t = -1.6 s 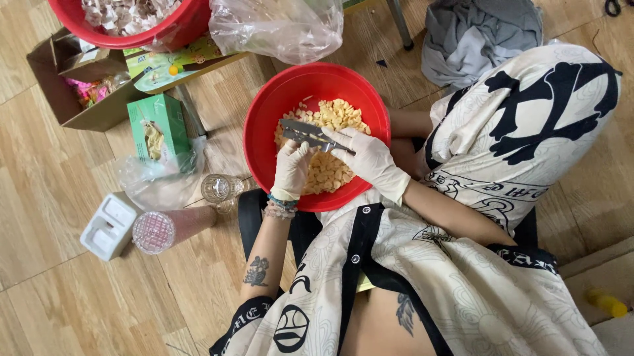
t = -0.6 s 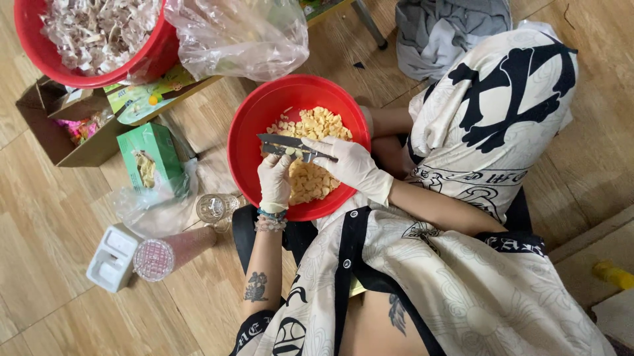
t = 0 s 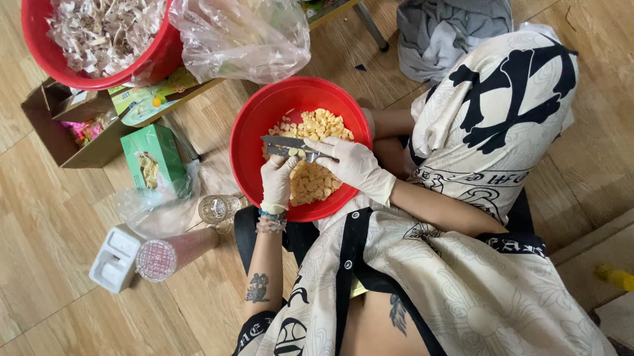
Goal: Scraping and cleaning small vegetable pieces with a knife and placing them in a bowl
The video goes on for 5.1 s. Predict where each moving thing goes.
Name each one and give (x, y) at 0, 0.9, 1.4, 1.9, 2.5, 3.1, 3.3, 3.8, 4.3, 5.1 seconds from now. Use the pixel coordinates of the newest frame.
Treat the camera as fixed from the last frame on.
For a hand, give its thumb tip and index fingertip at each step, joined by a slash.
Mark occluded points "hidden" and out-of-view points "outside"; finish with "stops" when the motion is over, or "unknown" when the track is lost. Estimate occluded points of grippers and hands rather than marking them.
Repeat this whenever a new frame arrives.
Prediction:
double-bladed slicing knife: (299, 148) (303, 140) (303, 139) (299, 148) (300, 148) (300, 144) (305, 135) (303, 141) (299, 147) (301, 141)
peeled garlic clove: (294, 153) (294, 154) (295, 146) (292, 153) (290, 152) (290, 149) (307, 147) (288, 152) (287, 153) (295, 153)
left hand: (299, 158)/(293, 149) (300, 155)/(299, 156) (293, 155)/(283, 135) (289, 152)/(287, 139) (290, 149)/(291, 150) (290, 148)/(295, 151) (301, 152)/(305, 149) (269, 147)/(287, 139) (291, 147)/(291, 140) (290, 145)/(299, 144)
right hand: (315, 161)/(306, 141) (317, 155)/(310, 135) (317, 155)/(311, 134) (314, 160)/(305, 140) (314, 160)/(305, 139) (314, 158)/(306, 137) (318, 151)/(311, 128) (318, 155)/(310, 134) (315, 160)/(305, 140) (315, 156)/(306, 135)

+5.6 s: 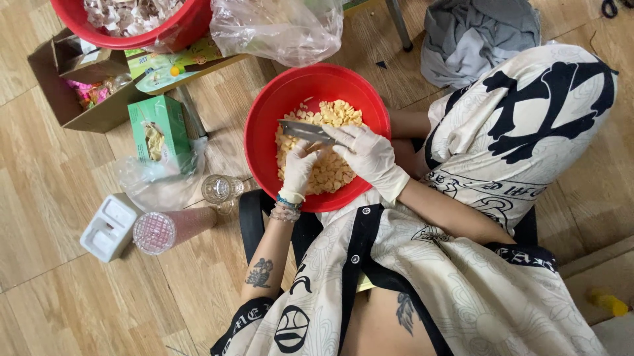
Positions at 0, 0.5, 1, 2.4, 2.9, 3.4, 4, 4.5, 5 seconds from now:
double-bladed slicing knife: (317, 134) (334, 125) (386, 127) (399, 144) (400, 138) (398, 139) (400, 139) stops
clear plastic bag of peeled garlic: (278, 29) (278, 29) (278, 29) (295, 2) outside outside outside outside outside
left hand: (329, 147)/(322, 134) (321, 158)/(319, 136) (345, 102)/(368, 55) (273, 12)/outside outside outside outside (257, 6)/(246, 1) outside
right hand: (331, 148)/(323, 129) (348, 145)/(345, 118) (397, 145)/(396, 116) (417, 160)/(408, 131) (415, 156)/(406, 126) (415, 156)/(408, 127) stops

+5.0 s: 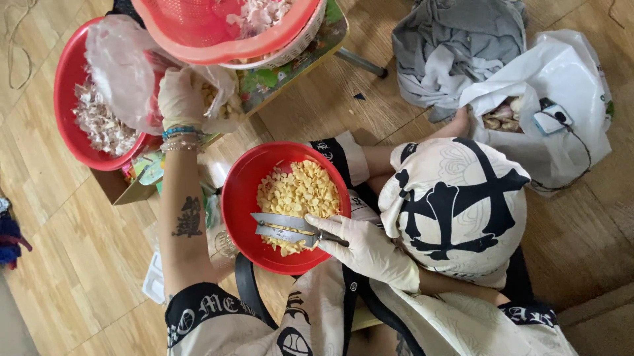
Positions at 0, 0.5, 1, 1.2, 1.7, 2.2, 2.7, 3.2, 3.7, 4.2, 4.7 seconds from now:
double-bladed slicing knife: (300, 231) (297, 232) (298, 233) (298, 232) (307, 218) (323, 190) (309, 180) (293, 197) (279, 220) (276, 229) (275, 218)
clear plastic bag of peeled garlic: (161, 81) (169, 82) (171, 80) (169, 80) (194, 155) stops
handful of peeled garlic cloves: hidden hidden hidden hidden (174, 103) (269, 170) (238, 193) (265, 212) (273, 217) (266, 233) (274, 219)
left hand: (198, 77)/(191, 81) (184, 82)/(182, 74) (181, 80)/(182, 73) (176, 75)/(179, 67) (175, 102)/(181, 99) (276, 171)/(267, 165) (248, 195)/(242, 183) (267, 211)/(268, 201) (272, 215)/(275, 211) (264, 224)/(263, 217) (273, 221)/(272, 214)
right hand: (318, 244)/(307, 216) (317, 246)/(305, 217) (318, 247)/(305, 218) (318, 246)/(305, 217) (327, 239)/(316, 210) (336, 213)/(333, 185) (323, 202)/(319, 178) (308, 213)/(303, 193) (294, 230)/(283, 212) (291, 237)/(277, 223) (292, 232)/(278, 215)

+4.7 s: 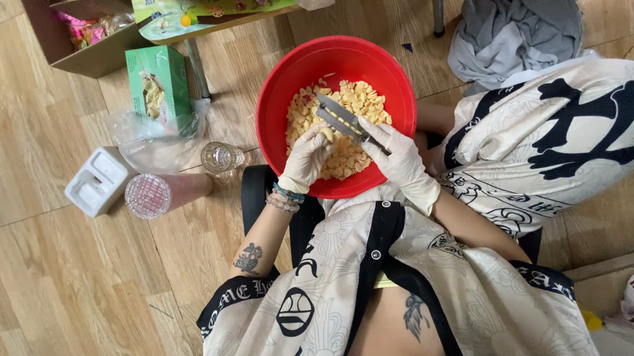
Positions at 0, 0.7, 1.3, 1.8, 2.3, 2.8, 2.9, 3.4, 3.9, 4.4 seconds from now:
double-bladed slicing knife: (350, 126) (340, 137) (350, 129) (341, 136) (355, 123) (341, 136) (341, 134) (356, 121) (342, 134) (341, 142)
handful of peeled garlic cloves: (326, 133) (324, 142) (329, 137) (326, 144) (338, 143) (327, 145) (330, 143) (334, 138) (329, 142) (321, 147)
left hand: (326, 135)/(324, 127) (340, 141)/(332, 128) (332, 138)/(330, 129) (344, 148)/(338, 137) (340, 146)/(338, 137) (339, 143)/(336, 136) (340, 143)/(337, 136) (338, 140)/(337, 132) (342, 144)/(339, 138) (330, 137)/(326, 128)
right hand: (362, 147)/(358, 121) (354, 151)/(348, 131) (362, 146)/(358, 125) (352, 150)/(349, 131) (364, 142)/(362, 122) (356, 150)/(351, 133) (355, 148)/(350, 131) (365, 140)/(363, 121) (356, 149)/(352, 131) (357, 152)/(352, 137)

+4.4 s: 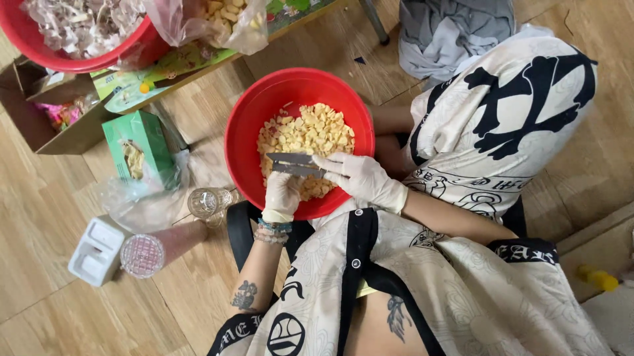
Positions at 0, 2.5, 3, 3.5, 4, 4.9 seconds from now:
handful of peeled garlic cloves: (293, 174) (304, 159) (297, 166) (296, 170) (299, 166) (291, 167)
right hand: (325, 172)/(317, 160) outside (325, 168)/(315, 145) (321, 172)/(312, 153) (319, 171)/(311, 153) (324, 174)/(314, 155)

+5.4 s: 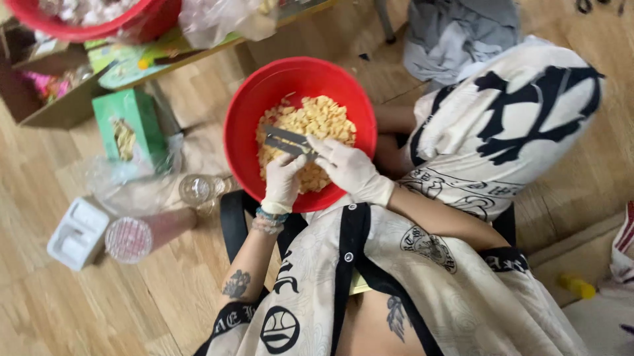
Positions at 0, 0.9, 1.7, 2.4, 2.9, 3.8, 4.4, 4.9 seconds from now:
double-bladed slicing knife: (299, 145) (305, 148) (302, 145) (303, 149) (302, 149) (313, 146) (318, 140) (315, 148)
right hand: (314, 159)/(308, 140) (318, 162)/(310, 142) (316, 160)/(309, 141) (316, 165)/(308, 147) (315, 165)/(307, 147) (327, 163)/(319, 140) (329, 158)/(323, 135) (330, 163)/(320, 142)

